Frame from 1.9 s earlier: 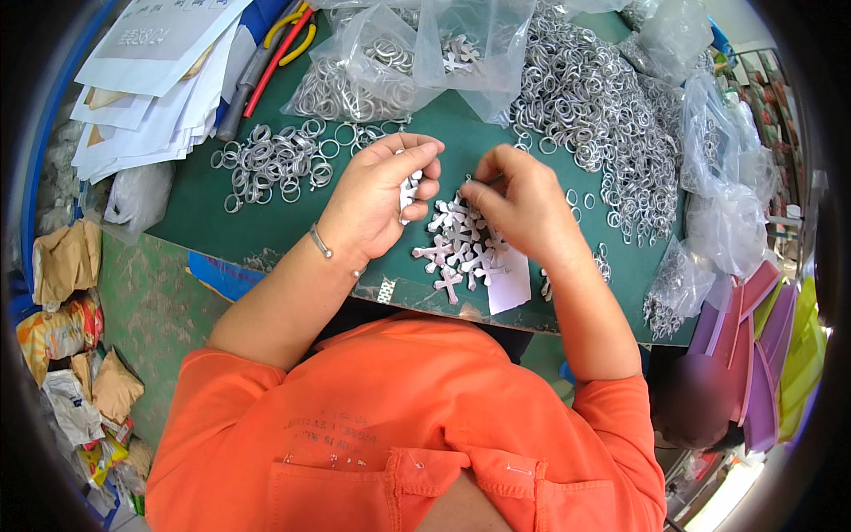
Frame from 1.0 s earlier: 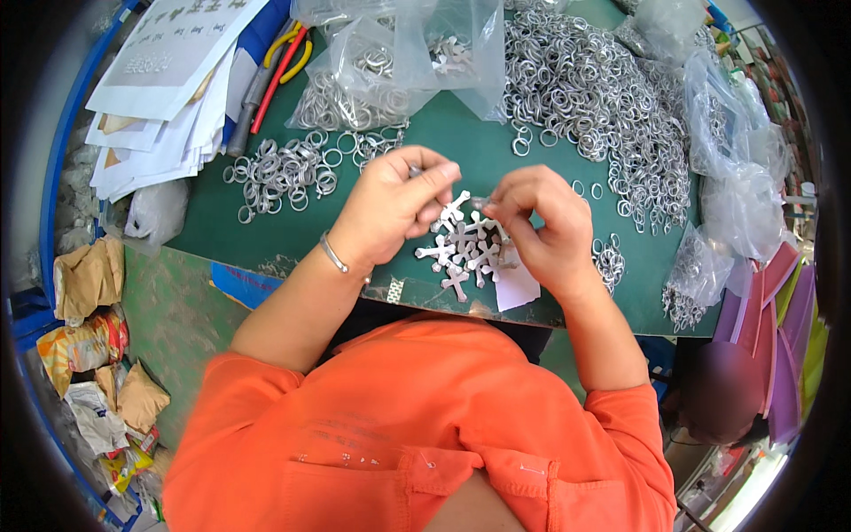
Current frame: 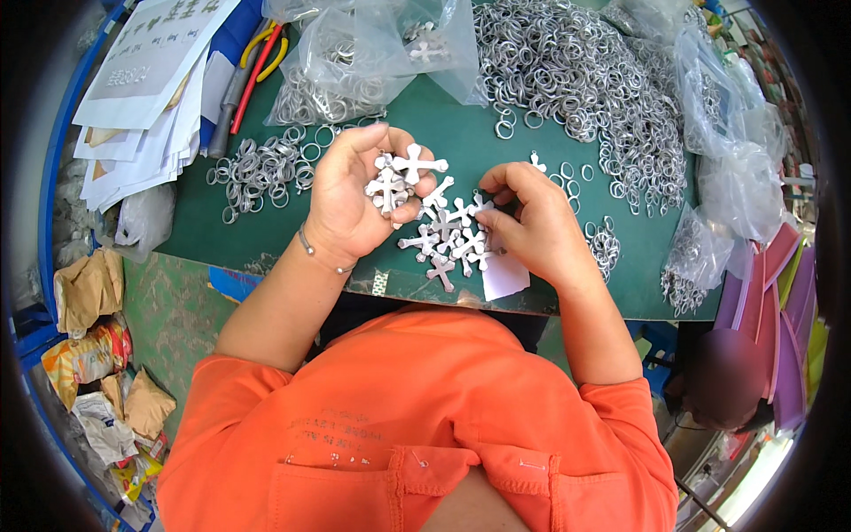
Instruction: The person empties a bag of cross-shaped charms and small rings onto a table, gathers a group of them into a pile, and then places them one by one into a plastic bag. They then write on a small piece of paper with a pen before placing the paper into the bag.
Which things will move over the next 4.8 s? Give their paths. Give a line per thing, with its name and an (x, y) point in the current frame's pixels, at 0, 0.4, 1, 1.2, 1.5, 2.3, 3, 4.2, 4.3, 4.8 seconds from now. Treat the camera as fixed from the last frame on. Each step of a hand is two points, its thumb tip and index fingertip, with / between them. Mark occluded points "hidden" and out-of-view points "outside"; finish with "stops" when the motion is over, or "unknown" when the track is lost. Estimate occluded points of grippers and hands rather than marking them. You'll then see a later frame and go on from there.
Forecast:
handful of silver cross charms: (391, 185) (386, 193) (391, 187) (388, 183) (400, 192) (379, 183) (397, 187) (401, 224) (419, 232) (415, 241)
left hand: (380, 128)/(401, 152) (408, 155)/(402, 151) (399, 150)/(414, 155) (385, 141)/(411, 142) (398, 121)/(432, 145) (388, 124)/(396, 131) (404, 190)/(394, 172) (417, 164)/(434, 187) (425, 164)/(451, 196) (434, 184)/(447, 201)
right hand: (485, 216)/(493, 196) (492, 192)/(496, 184) (500, 167)/(502, 158) (489, 176)/(495, 160) (460, 164)/(464, 151) (444, 205)/(437, 185) (486, 183)/(478, 176) (487, 209)/(488, 199) (490, 211)/(491, 199) (500, 224)/(507, 214)

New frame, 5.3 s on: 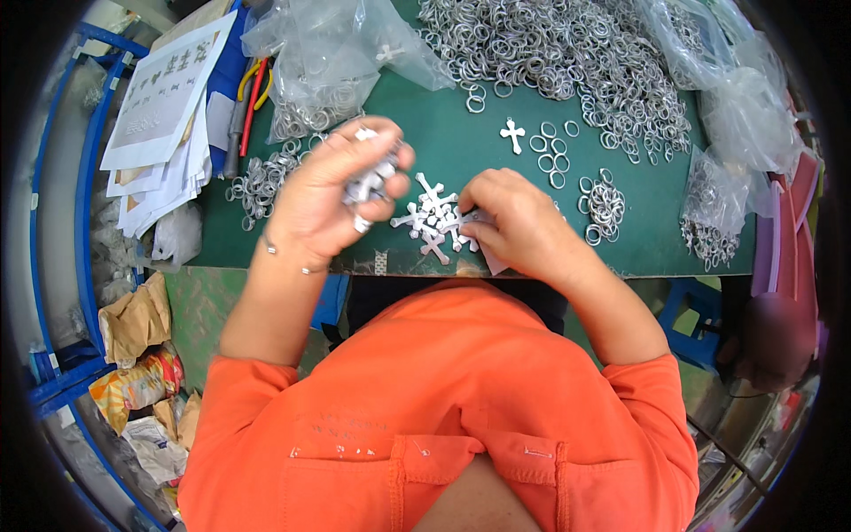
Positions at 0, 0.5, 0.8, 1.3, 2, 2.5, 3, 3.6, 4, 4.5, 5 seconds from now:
handful of silver cross charms: (371, 180) outside hidden hidden hidden hidden hidden hidden hidden hidden hidden
handful of silver cross charms: hidden hidden hidden hidden (379, 191) (384, 192) (396, 195) (387, 215) (385, 195) (367, 196) (393, 215)
silver cross charm: (472, 217) (492, 176) (496, 178) (445, 174) hidden hidden hidden hidden hidden hidden hidden
left hand: (376, 127)/(388, 130) (363, 8)/outside outside (446, 172)/(447, 165) (381, 170)/(385, 174) (408, 184)/(406, 185) (419, 184)/(422, 183) (400, 166)/(412, 192) (411, 178)/(411, 187) (385, 166)/(382, 172) (417, 194)/(424, 204)
right hand: (472, 224)/(475, 207) (501, 182)/(489, 166) (514, 186)/(499, 164) (504, 205)/(499, 185) (463, 221)/(469, 205) (460, 190)/(454, 179) (450, 200)/(458, 181) (458, 190)/(456, 189) (460, 213)/(460, 202) (457, 223)/(459, 210) (446, 225)/(449, 196)

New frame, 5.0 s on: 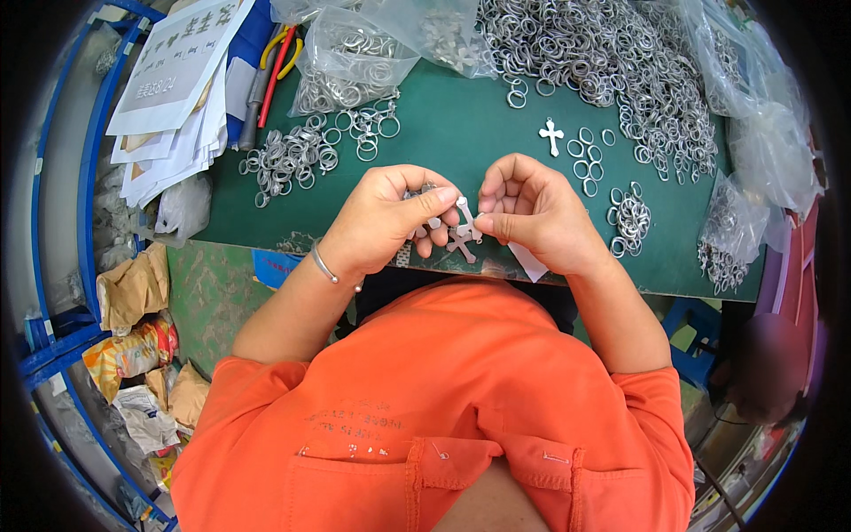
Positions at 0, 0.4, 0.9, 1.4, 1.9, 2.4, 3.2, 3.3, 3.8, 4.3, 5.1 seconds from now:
handful of silver cross charms: (423, 206) (425, 204) (441, 216) (421, 204) (376, 183) (406, 195) (398, 195) (396, 193) (415, 190) (396, 196) (404, 203)
silver cross charm: (468, 219) (474, 214) (491, 202) (607, 222) hidden hidden hidden hidden hidden hidden hidden
silver cross charm: (435, 203) (435, 203) (435, 203) (435, 203) (435, 203) (428, 203) (419, 161) (420, 159) hidden hidden hidden
silver cross charm: hidden hidden hidden hidden hidden hidden hidden hidden (476, 184) (419, 175) hidden
left hand: (451, 187)/(456, 198) (456, 194)/(456, 199) (470, 209)/(471, 211) (447, 188)/(446, 191) (395, 156)/(401, 157) (419, 196)/(418, 183) (403, 151)/(416, 151) (401, 149)/(415, 150) (445, 175)/(440, 171) (401, 161)/(420, 157) (422, 163)/(418, 173)
right hand: (477, 223)/(483, 192) (485, 204)/(493, 176) (492, 177)/(499, 158) (600, 201)/(604, 186) (459, 212)/(459, 202) (445, 208)/(449, 196) (458, 213)/(460, 203) (469, 201)/(471, 194) (493, 170)/(495, 164) (465, 255)/(470, 242) (482, 234)/(485, 225)

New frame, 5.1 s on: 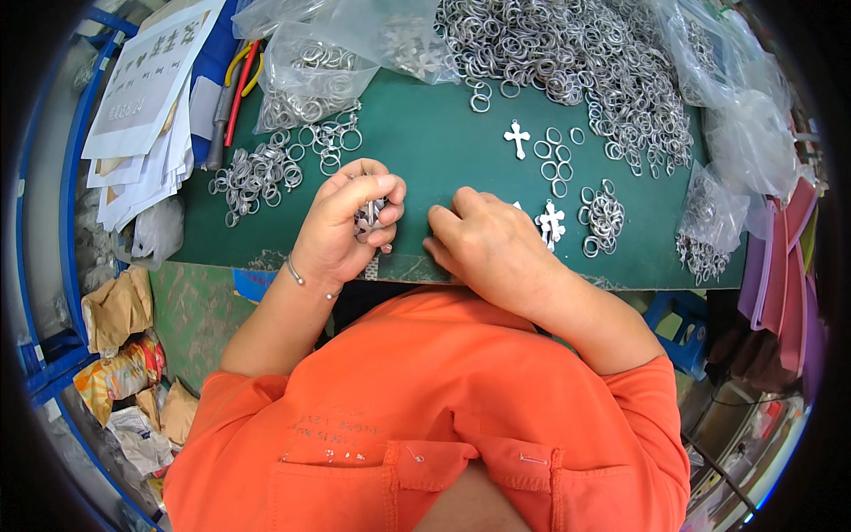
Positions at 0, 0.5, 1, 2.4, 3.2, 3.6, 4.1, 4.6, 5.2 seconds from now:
handful of silver cross charms: (368, 217) (368, 216) (389, 210) (399, 210) (420, 220) (421, 213) (427, 211) (424, 222) outside
silver cross charm: (517, 138) (517, 138) (517, 138) (514, 149) (471, 199) (473, 196) (473, 196) hidden hidden
left hand: (384, 175)/(381, 185) (384, 176)/(381, 186) (421, 190)/(422, 194) (426, 184)/(433, 178) (448, 196)/(460, 201) (454, 216)/(460, 204) (455, 218)/(460, 203) (412, 156)/(454, 180) outside
right hand: (450, 241)/(453, 233) (444, 227)/(448, 222) (463, 182)/(459, 173) (513, 156)/(516, 139) (480, 175)/(478, 167) (483, 175)/(486, 169) (484, 177)/(490, 174) (482, 172)/(478, 164) (602, 222)/(602, 215)

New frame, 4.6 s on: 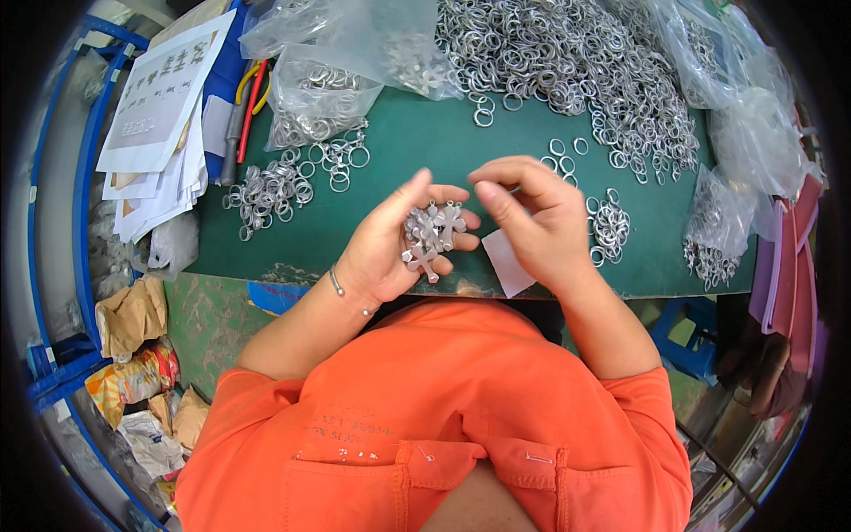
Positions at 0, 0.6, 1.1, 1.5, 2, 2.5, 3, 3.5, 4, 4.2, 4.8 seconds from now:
clear plastic bag: (404, 48) (404, 48) (404, 48) (404, 48) (404, 48) (404, 48) (404, 48) (404, 48) (414, 21) (448, 29) (498, 198)
small white paper slip: (511, 261) (511, 261) (511, 261) (508, 261) (513, 239) (442, 211) (444, 211) (437, 213) (402, 182) (389, 171) (386, 173)
handful of silver cross charms: (431, 237) outside hidden hidden hidden hidden hidden hidden hidden hidden hidden
small stack of silver cross charms: (553, 238) (553, 238) (556, 235) (532, 233) (573, 202) outside outside hidden hidden hidden hidden
left hand: (419, 173)/(460, 195) outside outside (497, 250)/(513, 211) (491, 228)/(492, 217) (441, 278)/(440, 244) (441, 303)/(453, 252) (440, 297)/(445, 250) (428, 263)/(422, 216) (424, 243)/(408, 194) (427, 271)/(420, 218)
right hand: (486, 188)/(481, 180) (606, 232)/(606, 226) (562, 250)/(569, 230) (542, 235)/(545, 223) (565, 206)/(557, 190) outside outside (244, 74)/(267, 48) outside outside (539, 191)/(579, 130)

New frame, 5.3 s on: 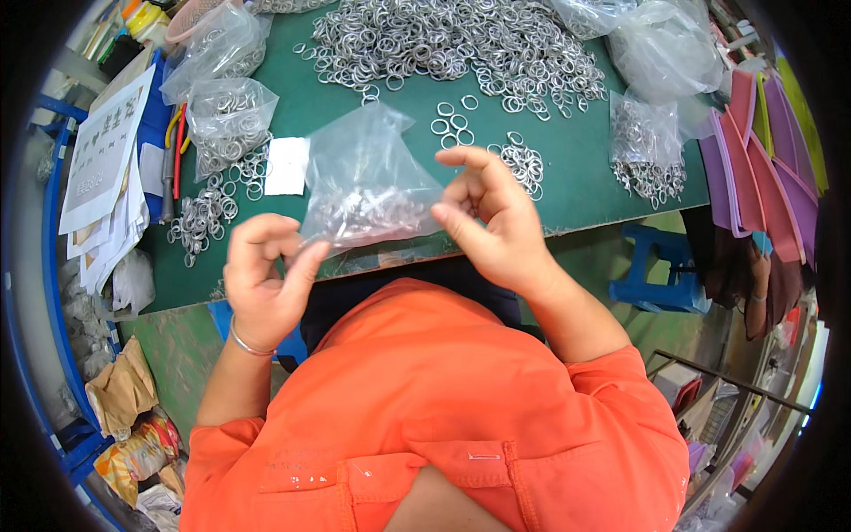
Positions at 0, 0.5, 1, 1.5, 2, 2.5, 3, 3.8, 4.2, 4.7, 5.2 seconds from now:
clear plastic bag: (368, 180) (363, 107) (276, 154) (272, 163) (273, 168) (261, 171) (273, 92) (290, 73) (312, 56) (353, 43) (445, 100)
small bunch of metal rings: (520, 165) (520, 165) (520, 165) (514, 175) (567, 98) hidden hidden hidden hidden hidden hidden
left hand: (317, 249)/(288, 219) (278, 212)/(215, 147) (288, 184)/(288, 186) (284, 197)/(285, 195) (285, 202)/(286, 196) (272, 205)/(272, 201) (253, 146)/(233, 132) (331, 182)/(306, 143) (363, 104)/(304, 36) (348, 52)/(343, 29) (362, 71)/(373, 62)
right hand: (438, 212)/(441, 159) (400, 139)/(400, 133) (500, 186)/(511, 138) (497, 166)/(507, 162) (560, 73)/(565, 73) (562, 2)/(570, 5) (507, 173)/(525, 171) (537, 127)/(538, 114) (547, 118)/(547, 111) (395, 77)/(405, 15) (508, 82)/(480, 50)

